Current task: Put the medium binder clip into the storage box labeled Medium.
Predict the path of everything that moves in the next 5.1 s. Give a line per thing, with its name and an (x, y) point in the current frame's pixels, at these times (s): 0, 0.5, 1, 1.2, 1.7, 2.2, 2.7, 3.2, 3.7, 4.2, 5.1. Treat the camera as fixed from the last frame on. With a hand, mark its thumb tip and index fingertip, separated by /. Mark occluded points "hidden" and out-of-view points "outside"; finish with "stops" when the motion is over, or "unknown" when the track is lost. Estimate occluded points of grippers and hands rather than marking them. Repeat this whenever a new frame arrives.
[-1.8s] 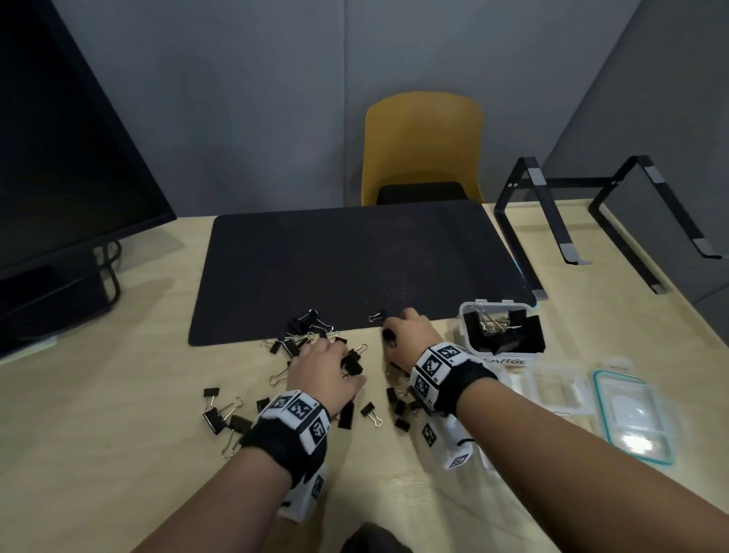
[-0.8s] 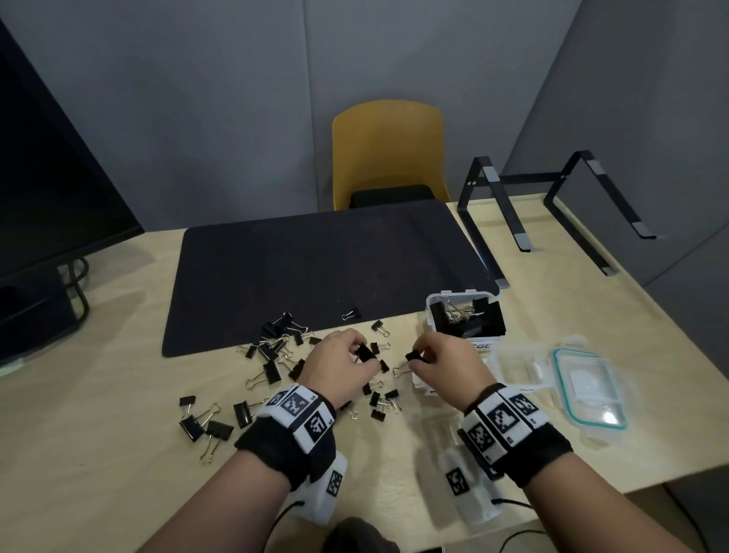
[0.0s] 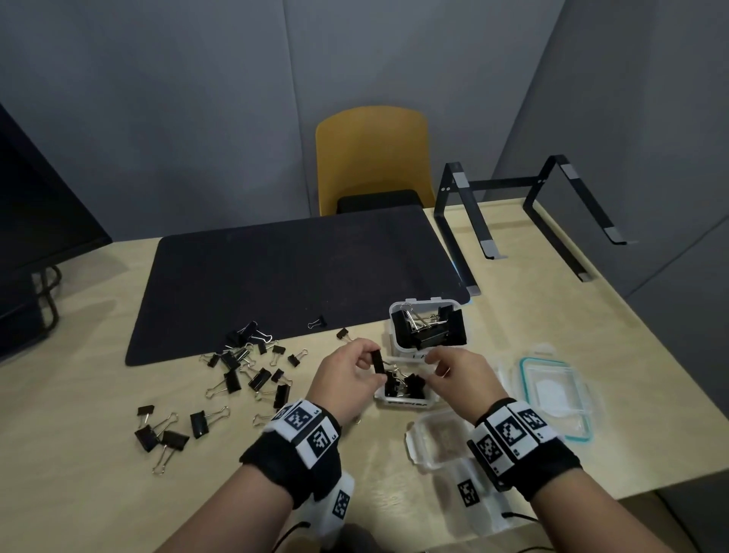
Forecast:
medium black binder clip: (378, 361) (393, 380) hidden hidden hidden hidden hidden hidden hidden hidden hidden
medium black binder clip: (281, 396) (281, 396) (277, 396) (275, 395) (276, 397) (279, 395) (286, 399) (316, 386) (417, 375) (475, 368) (472, 385)
medium black binder clip: (279, 421) (279, 421) (276, 421) (275, 421) (273, 421) (274, 423) (335, 385) (427, 372) (499, 378) (494, 385) (486, 386)
left hand: (385, 372)/(385, 349) (398, 382)/(396, 362) (330, 383)/(333, 361) (277, 395)/(286, 373) (251, 399)/(260, 384) (252, 393)/(266, 385) (291, 407)/(295, 382) (324, 394)/(324, 371) (422, 385)/(423, 368) (479, 382)/(480, 356) (472, 382)/(459, 378)
right hand: (423, 367)/(423, 358) (429, 380)/(423, 366) (383, 384)/(378, 373) (340, 407)/(335, 396) (275, 428)/(282, 406) (282, 429)/(275, 406) (333, 396)/(334, 370) (431, 385)/(424, 361) (503, 387)/(494, 364) (498, 385)/(491, 372) (490, 375)/(488, 375)

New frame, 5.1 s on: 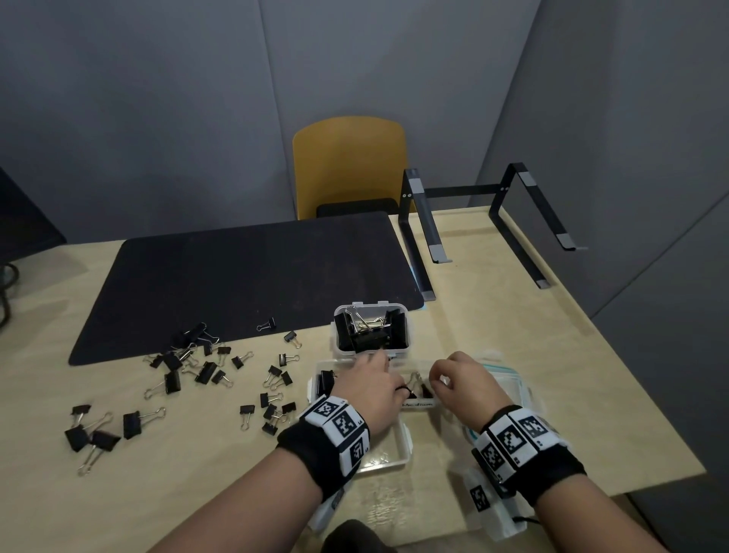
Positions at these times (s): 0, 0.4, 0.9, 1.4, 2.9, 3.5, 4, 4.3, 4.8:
medium black binder clip: (132, 424) (132, 424) (132, 424) (140, 420) (268, 389) (352, 394) (401, 374) hidden hidden
medium black binder clip: (206, 373) (206, 373) (206, 373) (206, 373) (338, 385) (423, 381) (423, 384) (423, 384) hidden
left hand: (408, 385)/(400, 382) (401, 381)/(399, 359) (279, 396)/(284, 379) (135, 428)/(151, 395) (279, 396)/(273, 374) (363, 402)/(360, 379) (410, 382)/(402, 358) (416, 389)/(402, 382) (343, 375)/(342, 359)
right hand: (430, 379)/(430, 380) (420, 376)/(426, 378) (347, 388)/(350, 394) (228, 400)/(228, 396) (330, 395)/(327, 381) (424, 384)/(418, 376) (432, 384)/(428, 372) (433, 381)/(428, 370) (397, 373)/(394, 357)

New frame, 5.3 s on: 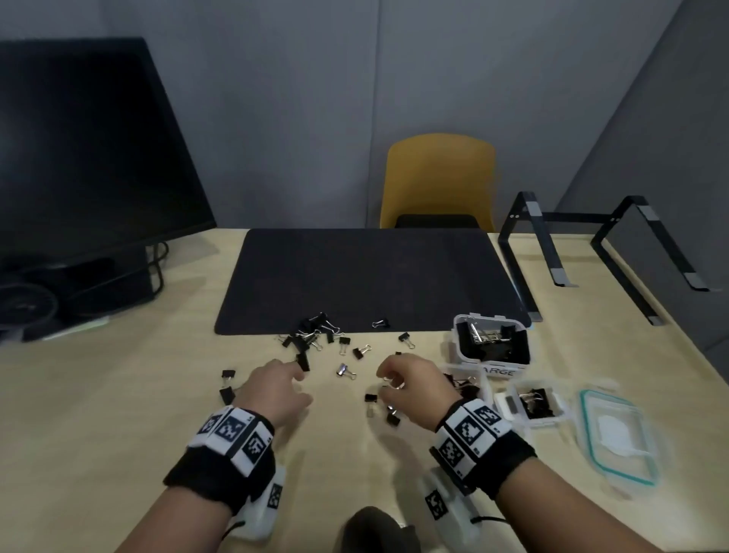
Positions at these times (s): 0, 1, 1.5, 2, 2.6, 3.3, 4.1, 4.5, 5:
medium black binder clip: (261, 399) (275, 388) (351, 386) (462, 392) (524, 385) hidden hidden hidden hidden
medium black binder clip: (303, 361) (314, 381) (410, 389) (549, 394) (555, 397) hidden hidden hidden hidden
medium black binder clip: hidden hidden (309, 326) (309, 326) (309, 326) (309, 326) (309, 326) (309, 326) (332, 333)
left hand: (309, 393)/(305, 374) (281, 396)/(281, 374) (363, 398)/(359, 378) (455, 402)/(463, 397) (523, 382)/(518, 380) (527, 387)/(528, 379) (457, 378)/(449, 367) (333, 367)/(326, 354) (310, 347)/(299, 334)
right hand: (383, 386)/(376, 372) (318, 380)/(312, 373) (402, 396)/(402, 379) (548, 404)/(545, 391) (555, 403)/(547, 392) (559, 399)/(553, 390) (506, 389)/(501, 380) (397, 369)/(393, 361) (341, 341)/(335, 328)

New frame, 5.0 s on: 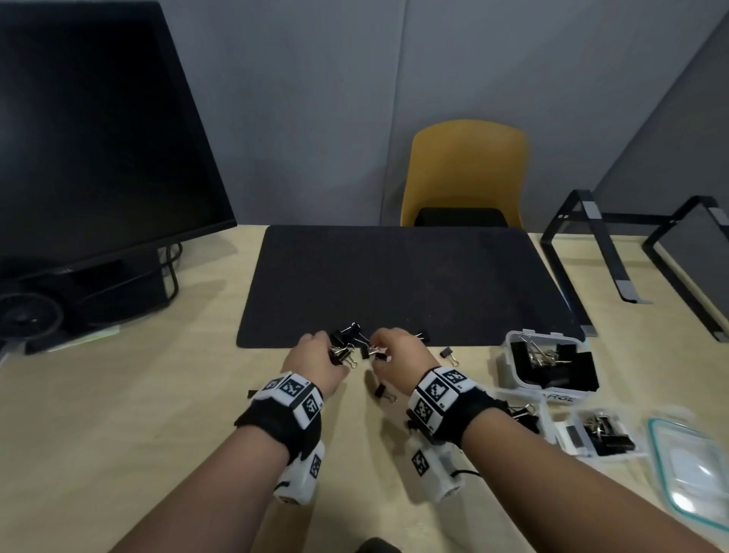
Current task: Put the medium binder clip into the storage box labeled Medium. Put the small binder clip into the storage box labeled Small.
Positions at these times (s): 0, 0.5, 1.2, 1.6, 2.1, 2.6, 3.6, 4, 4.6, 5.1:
medium black binder clip: (338, 356) (330, 364) (395, 384) (467, 393) (548, 417) (564, 417) (599, 437) hidden hidden hidden
medium black binder clip: (367, 349) (356, 339) (454, 347) (576, 365) (630, 418) (616, 424) (617, 430) (617, 423) hidden hidden
left hand: (344, 365)/(330, 348) (330, 370)/(324, 355) (400, 390)/(393, 371) (476, 403)/(468, 376) (563, 425)/(552, 398) (577, 424)/(567, 394) (605, 440)/(599, 424) (590, 434)/(576, 398) (416, 400)/(406, 382) (345, 347)/(338, 332)
right hand: (379, 359)/(370, 343) (360, 346)/(355, 331) (443, 354)/(448, 349) (565, 372)/(574, 359) (626, 420)/(639, 416) (625, 433)/(614, 422) (612, 436)/(602, 419) (618, 420)/(612, 410) (507, 397)/(499, 388) (440, 399)/(433, 394)

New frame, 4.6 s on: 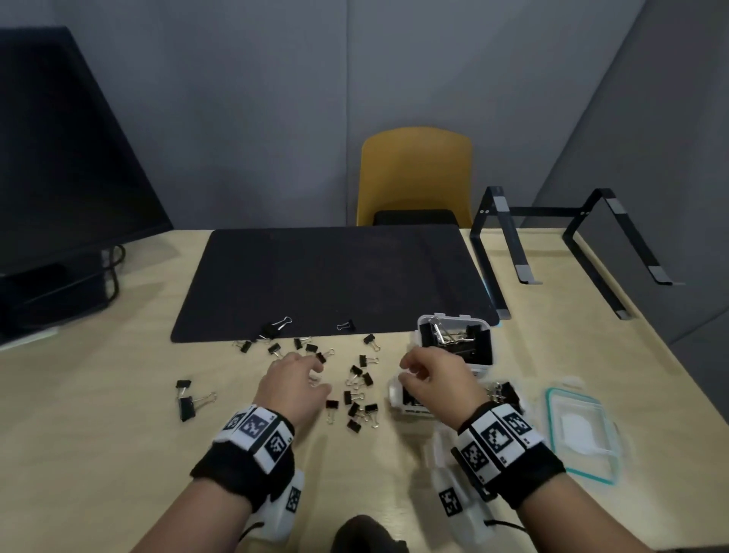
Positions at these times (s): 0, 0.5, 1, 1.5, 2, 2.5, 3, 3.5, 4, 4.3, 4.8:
medium black binder clip: (270, 331) (270, 331) (276, 328) (218, 349) (175, 371) (158, 373) (175, 366) (232, 356) (344, 373) (395, 378) (416, 387)
medium black binder clip: (187, 407) (187, 407) (187, 407) (187, 407) (187, 407) (187, 407) (202, 401) (294, 376) (444, 365) (455, 373) (452, 378)
left hand: (328, 379)/(324, 365) (272, 336)/(268, 324) (277, 331)/(273, 320) (223, 357)/(223, 335) (180, 379)/(176, 359) (164, 382)/(160, 362) (183, 371)/(175, 355) (241, 361)/(236, 344) (354, 380)/(352, 355) (404, 386)/(403, 362) (427, 391)/(426, 367)
right hand: (403, 370)/(399, 363) (353, 378)/(350, 375) (359, 375)/(359, 372) (355, 401)/(353, 385) (311, 396)/(309, 377) (201, 405)/(198, 384) (195, 409)/(206, 391) (284, 387)/(290, 370) (428, 371)/(439, 354) (449, 383)/(464, 387) (449, 384)/(467, 393)

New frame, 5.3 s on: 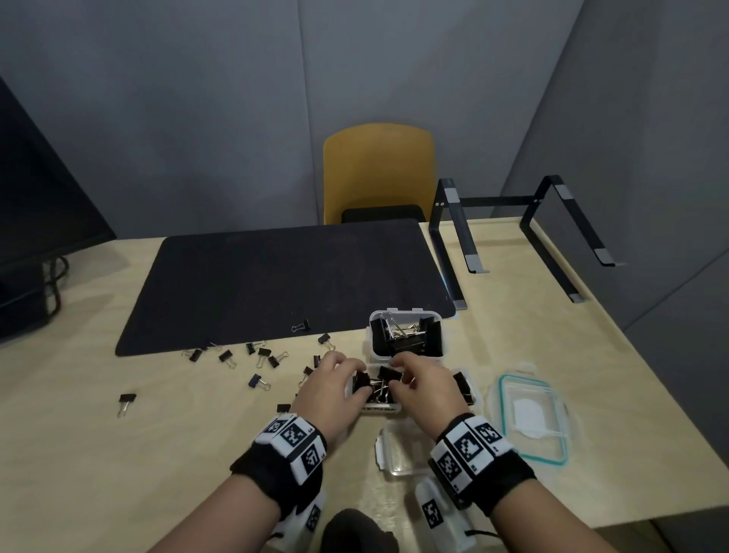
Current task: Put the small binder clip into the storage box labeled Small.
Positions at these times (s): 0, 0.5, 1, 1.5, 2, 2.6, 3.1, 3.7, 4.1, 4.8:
small black binder clip: (284, 408) (284, 408) (284, 408) (287, 404) (303, 407) (401, 422) (403, 427) (406, 434) (406, 434) hidden
small black binder clip: (323, 409) (323, 409) (324, 409) (329, 422) (348, 419) (399, 448) stops
small black binder clip: hidden hidden (299, 400) (299, 400) (299, 400) (299, 400) (299, 399) (300, 397) (299, 397) (365, 420)
small black binder clip: (305, 428) (305, 428) (305, 428) (305, 428) (305, 428) hidden hidden (309, 426) (329, 430) (421, 442)
left hand: (371, 381)/(367, 361) (310, 381)/(313, 360) (262, 396)/(273, 378) (289, 411)/(297, 393) (293, 406)/(312, 399) (401, 426)/(409, 412) (331, 397)/(341, 390) (301, 395)/(306, 383) (301, 397)/(305, 384) (371, 422)/(374, 412)
right hand: (392, 378)/(388, 361) (382, 382)/(377, 363) (319, 414)/(320, 391) (324, 420)/(320, 410) (344, 417)/(338, 415) (434, 436)/(428, 428) (375, 427)/(370, 422) (301, 420)/(314, 412) (322, 429)/(326, 419) (416, 446)/(421, 435)

